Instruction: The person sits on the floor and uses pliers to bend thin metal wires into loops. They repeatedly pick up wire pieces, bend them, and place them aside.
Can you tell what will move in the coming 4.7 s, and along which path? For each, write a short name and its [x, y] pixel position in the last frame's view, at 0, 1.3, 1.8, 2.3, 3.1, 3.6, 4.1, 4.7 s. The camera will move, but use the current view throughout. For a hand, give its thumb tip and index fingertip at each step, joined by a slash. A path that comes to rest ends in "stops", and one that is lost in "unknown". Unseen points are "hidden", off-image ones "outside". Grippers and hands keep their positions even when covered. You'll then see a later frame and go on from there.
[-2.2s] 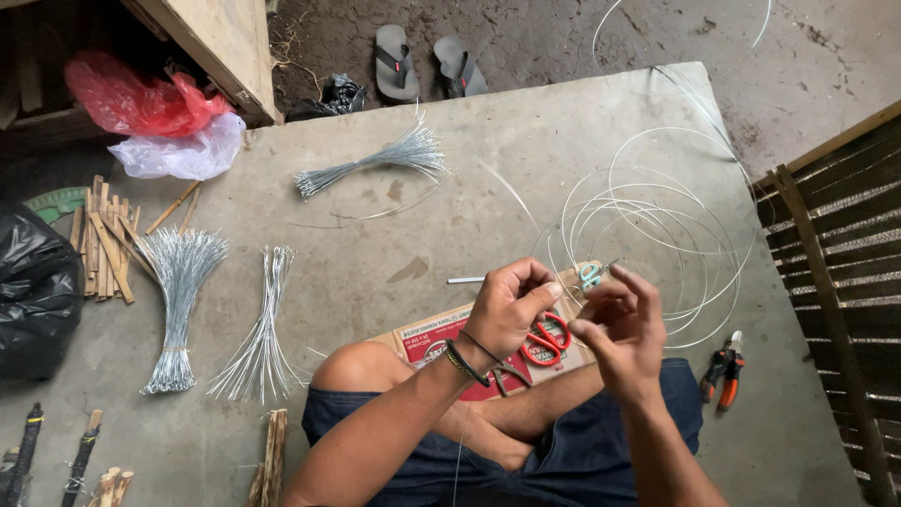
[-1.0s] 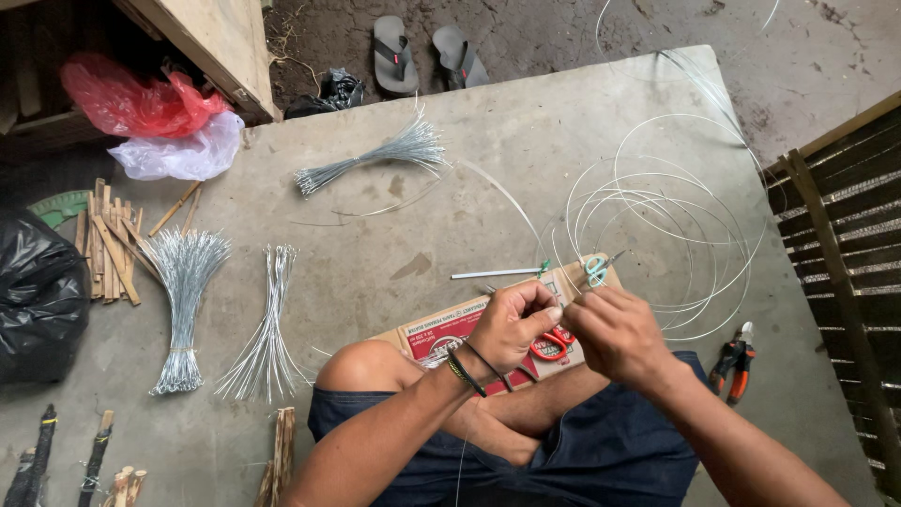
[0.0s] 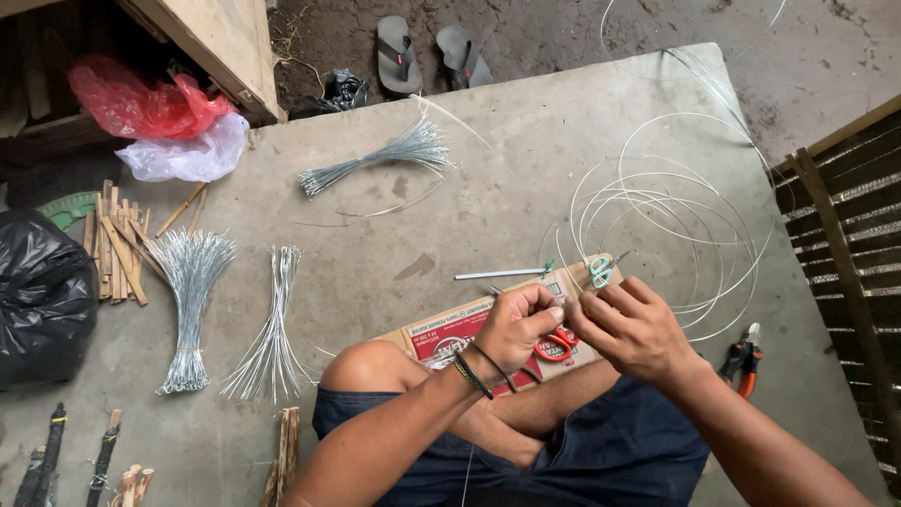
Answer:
thin wire piece: [391, 210] [391, 210] [391, 210] [417, 204] [562, 308] [591, 315] [539, 301] [559, 259]
left hand: [560, 311]/[561, 316] [361, 361]/[359, 360] [350, 258]/[348, 247] [468, 203]/[469, 191] [543, 312]/[549, 326] [539, 321]/[549, 309] [540, 312]/[534, 319] [578, 302]/[579, 309]
right hand: [583, 327]/[571, 301] [468, 347]/[478, 350] [506, 347]/[507, 339] [541, 369]/[541, 357] [575, 324]/[559, 311] [576, 348]/[577, 341] [547, 335]/[555, 335] [625, 302]/[608, 317]

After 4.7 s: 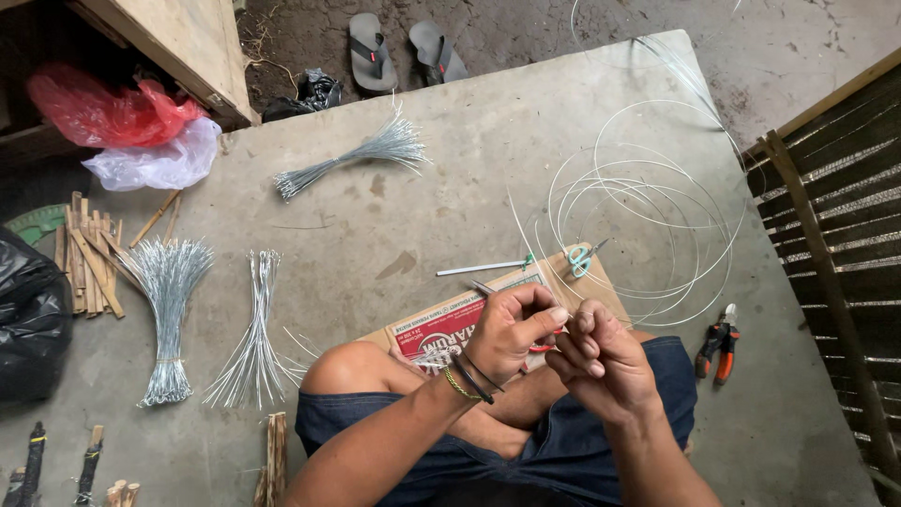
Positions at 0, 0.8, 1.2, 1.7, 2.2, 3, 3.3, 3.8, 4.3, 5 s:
thin wire piece: [539, 275] [547, 262] [541, 260] [540, 262] [538, 259] [529, 257] [523, 259] [519, 256] [520, 257] [523, 265]
left hand: [561, 314]/[562, 320] [555, 321]/[554, 326] [553, 310]/[553, 318] [550, 313]/[550, 317] [546, 313]/[549, 317] [543, 317]/[544, 321] [539, 314]/[538, 318] [536, 309]/[534, 317] stops
right hand: [607, 312]/[591, 328] [594, 310]/[579, 329] [599, 322]/[592, 296] [560, 328]/[568, 308] [558, 332]/[561, 301] [555, 326]/[558, 310] [545, 322]/[548, 313] [549, 306]/[554, 325] [553, 320]/[549, 300] [552, 325]/[548, 300]

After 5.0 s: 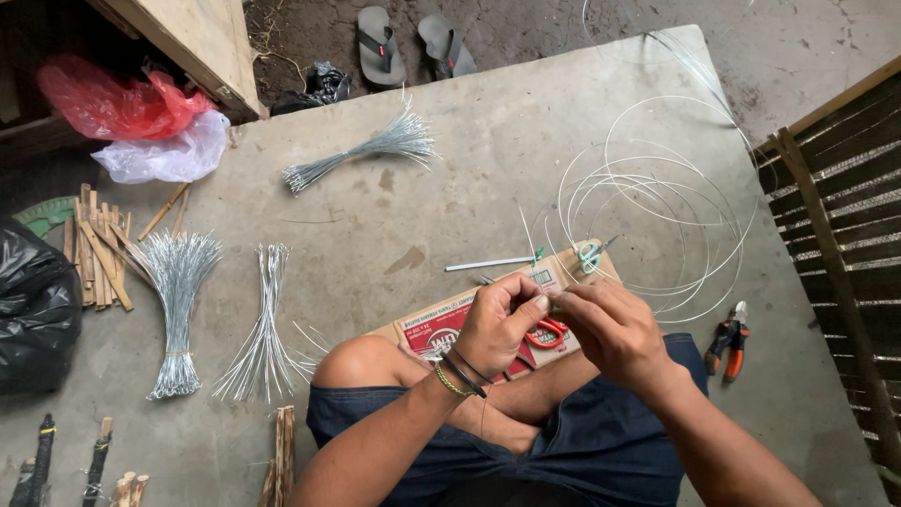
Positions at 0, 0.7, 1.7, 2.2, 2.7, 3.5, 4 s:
thin wire piece: [535, 256] [392, 271] hidden hidden hidden hidden hidden
loose bunch of looped wires: [429, 356] [429, 356] [429, 356] [413, 354] [405, 232] [657, 235] [528, 199]
left hand: [544, 299]/[547, 304] [472, 275]/[491, 262] [338, 374]/[346, 374] [304, 396]/[296, 381] [343, 455]/[334, 437] [351, 451]/[347, 432] [348, 442]/[343, 427]
right hand: [563, 317]/[560, 292] [578, 263]/[586, 260] [441, 366]/[435, 345] [432, 351]/[433, 337] [463, 267]/[482, 261] [579, 334]/[604, 337] [543, 250]/[549, 244]

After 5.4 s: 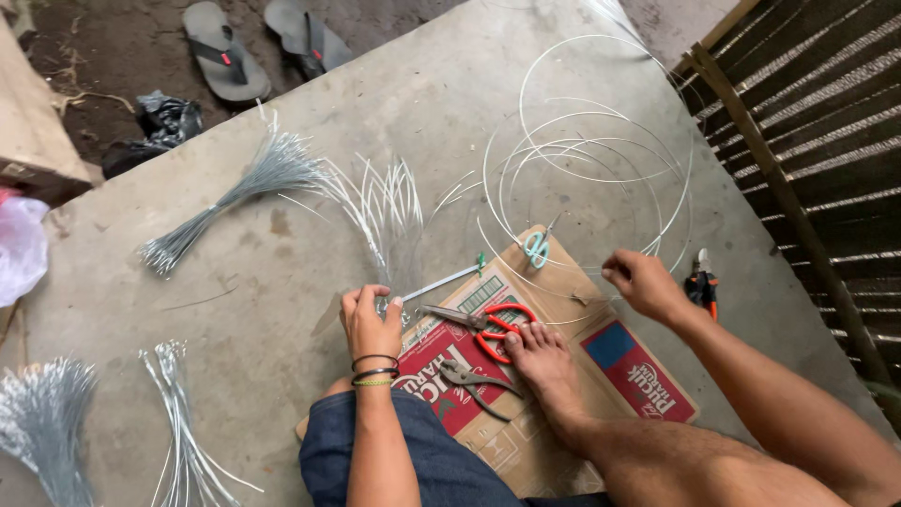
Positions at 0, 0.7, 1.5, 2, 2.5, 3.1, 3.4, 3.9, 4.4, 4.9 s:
large coil of wire: [591, 183] [589, 185] [579, 187] [573, 185] [570, 175] [556, 182] [580, 169] [560, 184] [573, 191] [589, 190]
left hand: [398, 303]/[385, 294] [482, 323]/[478, 306] [444, 309]/[438, 297] [462, 320]/[455, 310] [536, 366]/[541, 345] [454, 267]/[448, 254] [484, 288]/[480, 277] [585, 385]/[587, 375] [557, 347]/[567, 337] [375, 315]/[361, 314]
right hand: [606, 273]/[608, 270] [554, 371]/[528, 363] [667, 242]/[673, 240] [630, 235]/[637, 230] [539, 271]/[534, 264] [534, 338]/[537, 328] [518, 307]/[504, 284] [650, 110]/[610, 101] [595, 215]/[568, 210] [569, 257]/[549, 262]

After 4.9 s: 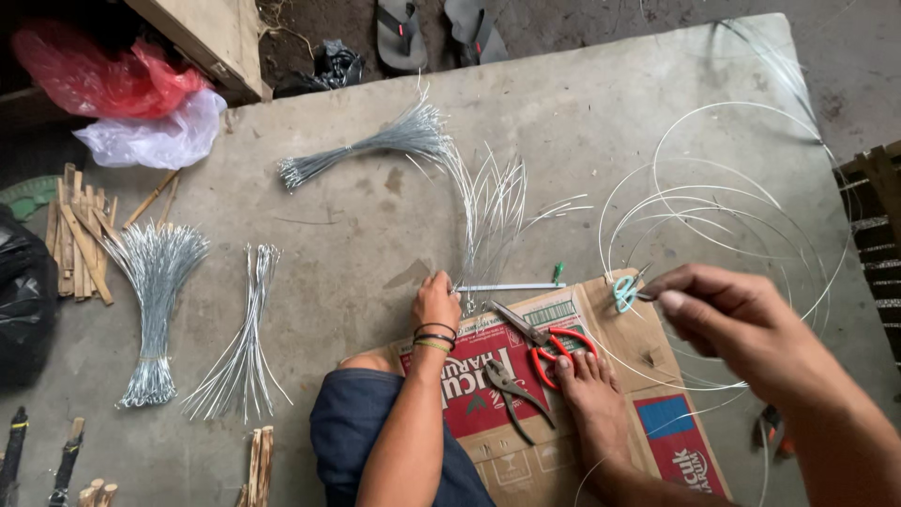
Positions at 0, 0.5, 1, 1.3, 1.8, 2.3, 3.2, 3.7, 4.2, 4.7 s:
large coil of wire: [718, 246] [717, 254] [713, 246] [710, 244] [703, 243] [709, 248] [742, 246] [739, 246] stops
single looped wire: hidden [405, 246] [555, 310] [597, 334] [594, 336] [568, 311] [583, 311] [576, 327] [563, 343] [578, 318]
left hand: [458, 293]/[447, 287] [334, 276]/[324, 277] [534, 295]/[540, 278] [576, 324]/[588, 291] [589, 341]/[584, 322] [568, 323]/[554, 319] [569, 339]/[573, 305] [567, 321]/[552, 316] [578, 344]/[575, 331] [559, 329]/[562, 327]
right hand: [671, 301]/[648, 300] [660, 316]/[650, 303] [622, 338]/[624, 322] [628, 341]/[633, 328] [615, 350]/[611, 331] [570, 356]/[580, 317] [596, 317]/[604, 307] [577, 341]/[588, 340] [592, 344]/[599, 352] [595, 327]/[600, 328]

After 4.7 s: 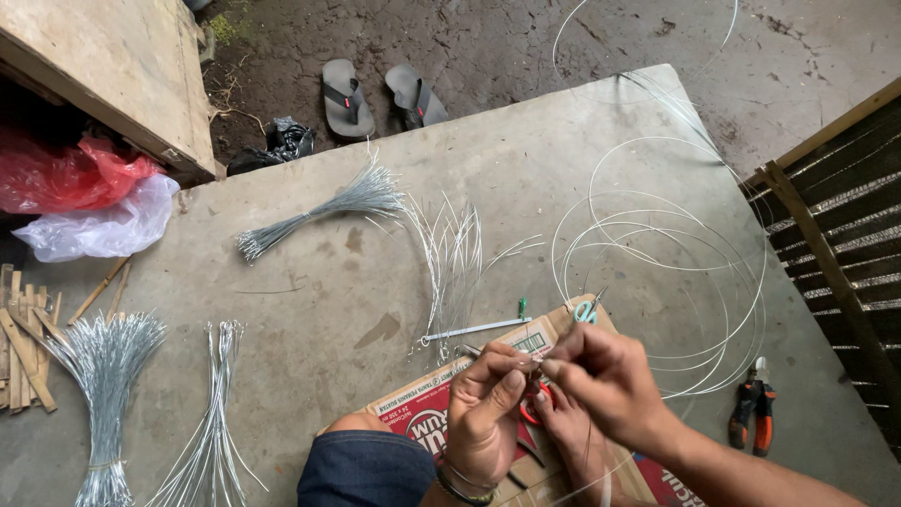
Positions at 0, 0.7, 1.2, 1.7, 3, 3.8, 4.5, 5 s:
dark metal pliers: [522, 452] [522, 452] [522, 452] [522, 452] [522, 452] [508, 455] [539, 421] [551, 412]
large coil of wire: [659, 270] [658, 269] [659, 268] [660, 269] [648, 256] [646, 283] stops
single looped wire: [535, 362] [532, 368] [533, 371] [534, 361] [376, 264] [484, 295] [493, 354] [533, 359]
left hand: [519, 375]/[522, 373] [527, 366]/[527, 361] [525, 369]/[524, 368] [529, 374]/[527, 365] [394, 305]/[402, 309] [477, 363]/[478, 377] [484, 389]/[486, 401] [522, 418]/[524, 430]
right hand: [552, 367]/[557, 368] [537, 382]/[551, 381] [538, 376]/[552, 380] [551, 349]/[558, 359] [652, 348]/[660, 322] [541, 495]/[512, 485] [551, 454]/[541, 427] [562, 434]/[549, 390]

